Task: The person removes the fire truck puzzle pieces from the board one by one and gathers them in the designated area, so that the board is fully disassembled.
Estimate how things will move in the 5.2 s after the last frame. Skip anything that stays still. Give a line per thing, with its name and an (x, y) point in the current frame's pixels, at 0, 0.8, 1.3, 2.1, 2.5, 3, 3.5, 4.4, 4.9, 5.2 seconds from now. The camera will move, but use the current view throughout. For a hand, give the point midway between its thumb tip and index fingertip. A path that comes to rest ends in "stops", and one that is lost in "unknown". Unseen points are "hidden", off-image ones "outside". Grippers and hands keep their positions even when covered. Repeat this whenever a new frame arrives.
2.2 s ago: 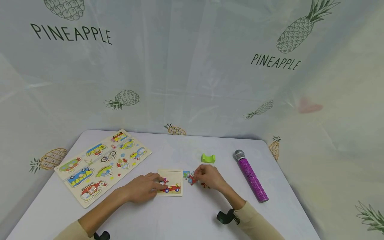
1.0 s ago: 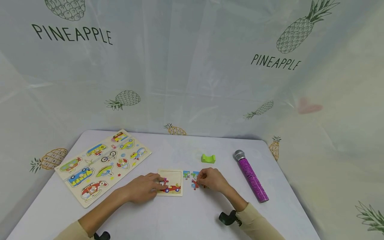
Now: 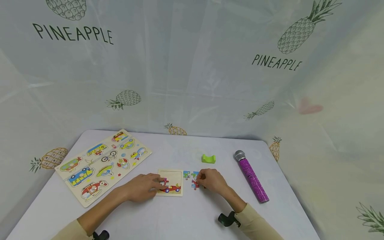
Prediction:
right hand: (198, 185) (198, 185) (197, 182) (176, 181) (165, 183) (164, 184) (164, 183) (163, 184) (166, 182) (172, 179)

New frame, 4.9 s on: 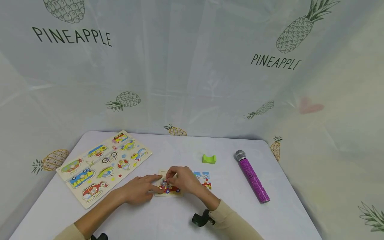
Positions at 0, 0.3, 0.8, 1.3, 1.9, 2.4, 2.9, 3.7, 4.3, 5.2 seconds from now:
truck cab jigsaw piece: (165, 183) (170, 180) (180, 177) (188, 180) (188, 185) stops
right hand: (167, 182) (172, 179) (181, 176) (189, 179) (190, 184) (188, 185) (187, 185) (188, 185) stops

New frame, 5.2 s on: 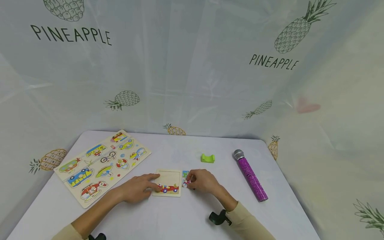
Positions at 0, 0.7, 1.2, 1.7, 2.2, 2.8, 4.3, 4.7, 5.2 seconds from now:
truck rear wheel jigsaw piece: (175, 189) (175, 189) (175, 189) (175, 189) (175, 189) (186, 186) (207, 195) stops
right hand: (188, 187) (180, 188) (175, 192) (175, 190) (175, 188) (187, 186) (208, 194) (208, 195) (195, 188)

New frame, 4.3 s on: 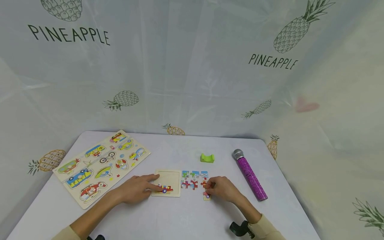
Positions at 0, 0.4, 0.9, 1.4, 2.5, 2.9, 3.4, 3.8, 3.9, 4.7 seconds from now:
truck front wheel jigsaw piece: (166, 190) (166, 190) (166, 190) (166, 190) (165, 190) (166, 190) (179, 186) (190, 189) (192, 190) (195, 195)
right hand: (207, 194) (208, 195) (195, 188) (172, 190) (168, 192) (169, 191) (182, 187) (194, 189) (195, 190) (197, 195)

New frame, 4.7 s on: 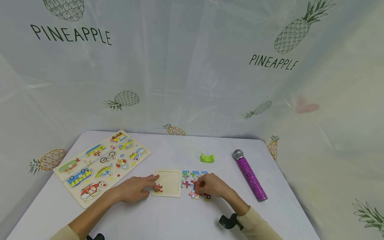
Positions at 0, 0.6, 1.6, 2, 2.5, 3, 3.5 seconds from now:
truck bumper jigsaw piece: (158, 189) (158, 189) (160, 188) (160, 188) (159, 188) (172, 183) (184, 191)
left hand: (152, 195) (151, 195) (157, 189) stops
right hand: (197, 195) (187, 192) (160, 191) (159, 189) (159, 188) (173, 181) (185, 189)

